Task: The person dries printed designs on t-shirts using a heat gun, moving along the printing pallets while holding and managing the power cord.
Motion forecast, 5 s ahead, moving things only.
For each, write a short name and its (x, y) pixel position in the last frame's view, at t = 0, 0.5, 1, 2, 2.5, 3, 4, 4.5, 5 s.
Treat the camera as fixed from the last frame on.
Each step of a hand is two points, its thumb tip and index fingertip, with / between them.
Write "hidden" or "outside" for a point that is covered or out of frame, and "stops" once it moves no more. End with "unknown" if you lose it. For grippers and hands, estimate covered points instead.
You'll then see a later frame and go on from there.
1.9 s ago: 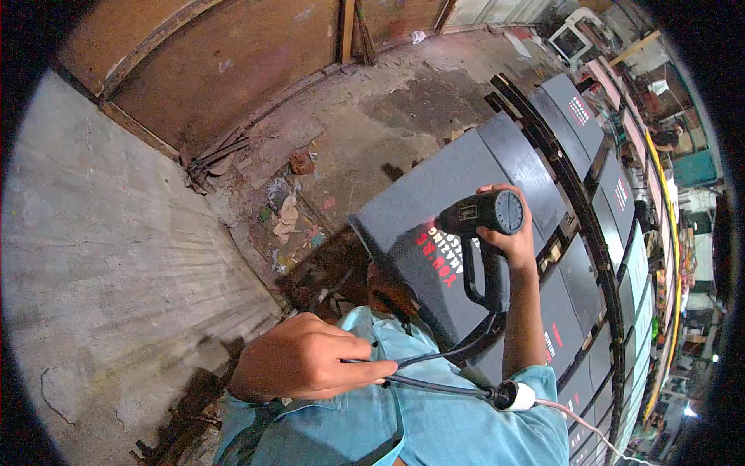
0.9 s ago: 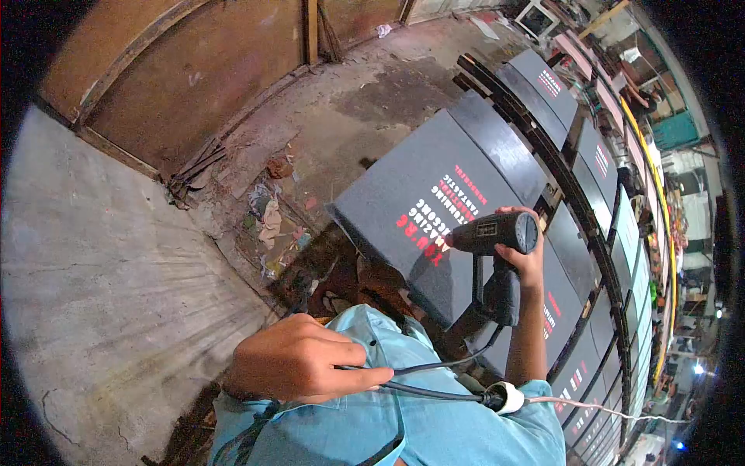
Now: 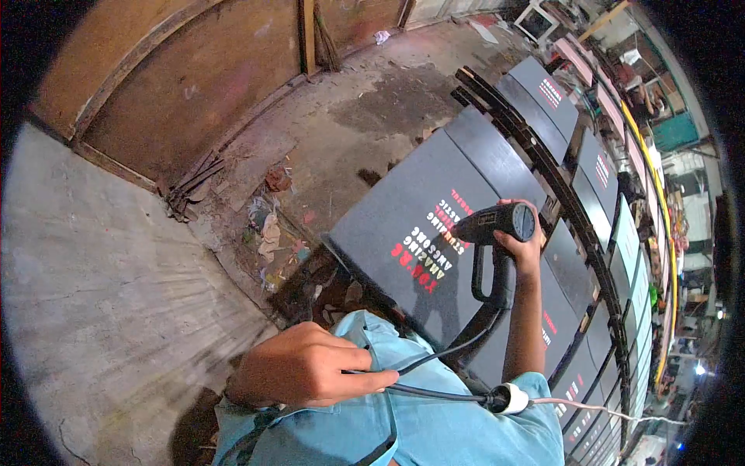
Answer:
black heat gun: (494, 226) (472, 195) (493, 211) (439, 212) (481, 340) (540, 239) (313, 56) (357, 5) outside
black power cord: (433, 394) (434, 379) (438, 384) (350, 270) (360, 92) (457, 9) (516, 32) (521, 47) (557, 17)
pale extension cord with white socket: (559, 401) (568, 382) (571, 385) (576, 280) (592, 121) (606, 52) (610, 62) (623, 78) (615, 41)
left hand: (360, 391)/(395, 377) (351, 379)/(390, 364) (354, 378)/(396, 368) (247, 238)/(301, 243) (324, 62)/(356, 61) outside (570, 9)/(565, 10) (597, 27)/(594, 30) (601, 23)/(597, 23)
right hand: (496, 239)/(511, 204) (473, 206)/(484, 169) (495, 223)/(507, 187) (441, 231)/(465, 195) (511, 349)/(516, 365) (524, 216)/(522, 280) (317, 50)/(284, 46) outside outside

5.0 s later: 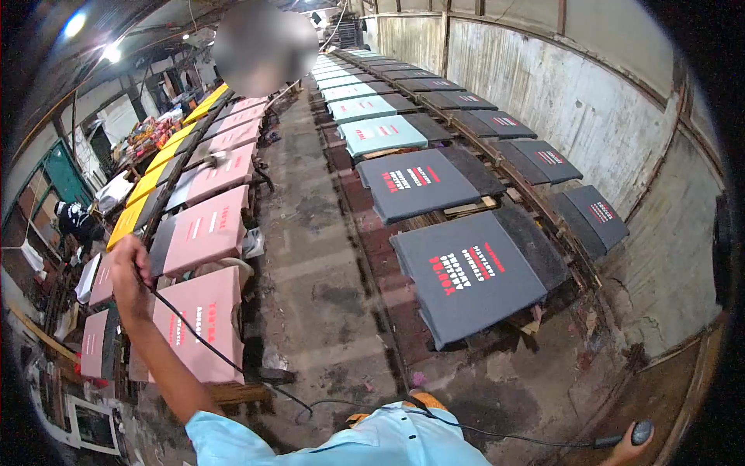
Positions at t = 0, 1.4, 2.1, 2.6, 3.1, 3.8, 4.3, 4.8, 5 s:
black heat gun: (633, 435) (443, 268) (431, 263) (468, 267) (510, 181) (471, 245) (469, 237) (454, 213) (448, 211)
black power cord: (291, 397) (405, 280) (393, 254) (345, 255) (381, 253) (377, 261) (376, 254) (369, 248) (367, 248)
pale extension cord with white socket: (226, 151) (332, 131) (352, 133) (347, 131) (348, 146) (356, 158) (350, 157) (339, 159) (336, 159)
left hand: (128, 234)/(136, 255) (404, 366)/(390, 355) (356, 228)/(371, 232) (344, 201)/(350, 223) (355, 232)/(353, 255) (357, 221)/(354, 230) (358, 216)/(355, 230) (346, 216)/(343, 230) (342, 216)/(339, 231)
right hand: (637, 418)/(653, 425) (403, 300)/(399, 273) (391, 300)/(384, 270) (440, 292)/(468, 259) (508, 179)/(541, 171) (470, 252)/(486, 234) (468, 242)/(481, 225) (454, 215)/(463, 199) (448, 214)/(456, 197)

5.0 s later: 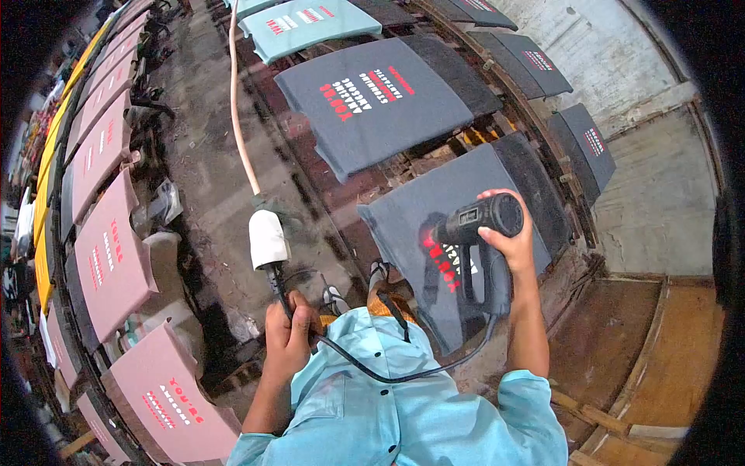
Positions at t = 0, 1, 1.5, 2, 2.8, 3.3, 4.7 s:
black heat gun: (482, 220) (525, 278) (540, 248) (523, 207) (523, 219) (544, 261) (303, 152)
black power cord: (380, 377) (392, 387) (441, 361) (450, 363) (451, 369) (452, 374) (243, 328)
pale extension cord with white socket: (240, 140) (268, 138) (305, 114) (305, 121) (307, 124) (323, 114) (162, 148)
left hand: (303, 303)/(303, 318) (332, 314)/(324, 330) (366, 297)/(358, 312) (376, 300)/(372, 323) (382, 310)/(374, 334) (392, 305)/(377, 321) (264, 365)/(257, 358)
right hand: (483, 229)/(496, 194) (528, 285)/(549, 259) (542, 256)/(556, 230) (522, 214)/(533, 185) (528, 223)/(537, 194) (547, 267)/(559, 238) (306, 165)/(290, 102)

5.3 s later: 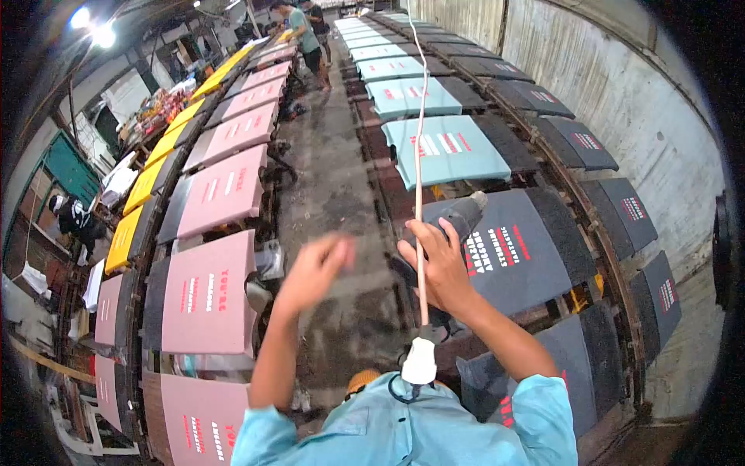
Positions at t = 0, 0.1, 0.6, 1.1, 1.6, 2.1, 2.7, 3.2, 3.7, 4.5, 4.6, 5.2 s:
black heat gun: (452, 224) (446, 222) (468, 195) (555, 151) (503, 237) (495, 225) (481, 190) (486, 196) (498, 216) (529, 226) (522, 222) (513, 187)
black power cord: (403, 397) (406, 393) (401, 255) (407, 234) (381, 243) (390, 235) (384, 233) (385, 232) (383, 241) (410, 238) (416, 236) (424, 236)
pale extension cord with white socket: (419, 198) (415, 198) (336, 160) (360, 146) (361, 131) (365, 129) (355, 139) (355, 136) (356, 128) (375, 124) (380, 123) (375, 128)
left hand: (349, 246)/(352, 250) (390, 169)/(392, 174) (348, 99)/(345, 121) (344, 214)/(351, 218) (348, 191)/(350, 185) (356, 191)/(357, 186) (339, 195)/(344, 189) (342, 194)/(346, 187) (346, 194)/(348, 188) (365, 190)/(368, 184) (370, 188)/(373, 181) (372, 192)/(373, 187)
right hand: (412, 264)/(406, 246) (407, 259)/(402, 242) (456, 192)/(479, 161) (563, 137)/(584, 138) (503, 239)/(529, 229) (491, 231)/(513, 215) (477, 195)/(492, 179) (482, 201)/(498, 185) (495, 219)/(514, 203) (529, 227)/(546, 216) (523, 225)/(537, 210) (510, 191)/(521, 175)

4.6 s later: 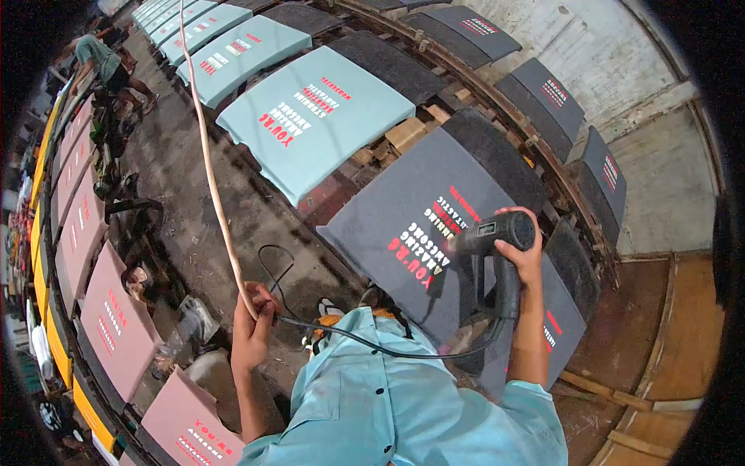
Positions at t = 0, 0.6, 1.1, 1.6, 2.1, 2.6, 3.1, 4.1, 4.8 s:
black heat gun: (494, 235) (467, 185) (478, 196) (513, 236) (469, 131) (285, 90) (254, 73) (248, 76) (306, 61)
black power cord: (377, 347) (387, 341) (387, 343) (399, 335) (268, 264) (152, 192) (141, 154) (143, 155) (172, 129)
pale extension cord with white socket: (212, 179) (210, 194) (220, 187) (238, 147) (180, 118) (138, 100) (142, 83) (135, 87) (147, 67)
left hand: (270, 305)/(266, 293) (279, 314)/(274, 304) (281, 308)/(274, 296) (269, 258)/(273, 263) (165, 182)/(186, 184) (130, 141)/(144, 141) (128, 126)/(139, 126) (124, 131)/(140, 128) (147, 103)/(147, 110)
right hand: (497, 242)/(511, 212) (466, 194)/(474, 160) (478, 204)/(487, 170) (511, 248)/(525, 216) (485, 143)/(504, 117) (282, 92)/(299, 67) (254, 75)/(266, 52) (249, 78)/(259, 55) (305, 62)/(322, 43)

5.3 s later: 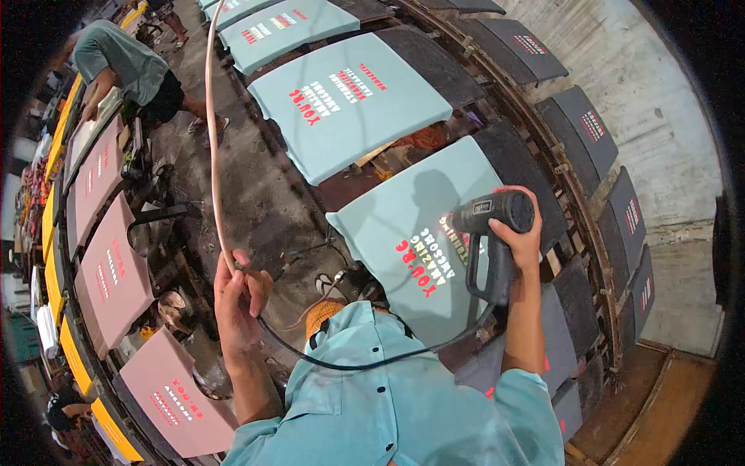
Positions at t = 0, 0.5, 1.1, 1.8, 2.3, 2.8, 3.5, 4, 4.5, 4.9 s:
black heat gun: (491, 214) (487, 210) (504, 264) (423, 198) (323, 59) (306, 51) (282, 39) (299, 54) (346, 53) (333, 37)
black power cord: (356, 367) (341, 351) (346, 354) (258, 302) (213, 170) (198, 133) (182, 125) (204, 126) (220, 116) (204, 94)
pale extension cord with white socket: (214, 156) (228, 134) (237, 107) (182, 105) (176, 60) (183, 46) (179, 44) (193, 42) (193, 37) (194, 29)
left hand: (237, 268)/(245, 260) (229, 248)/(245, 248) (245, 219)/(256, 227) (191, 188)/(206, 188) (170, 119)/(179, 120) (174, 93)/(180, 96) (172, 92)/(179, 96) (184, 90)/(190, 93) (186, 85)/(193, 91) (183, 72)/(190, 77)
right hand: (492, 224)/(508, 190) (486, 223)/(502, 190) (506, 273)/(530, 244) (430, 208)/(457, 171) (321, 64)/(333, 40) (304, 56)/(314, 34) (282, 41)/(290, 22) (299, 58)/(308, 37) (350, 53)/(360, 33) (335, 36)/(347, 19)

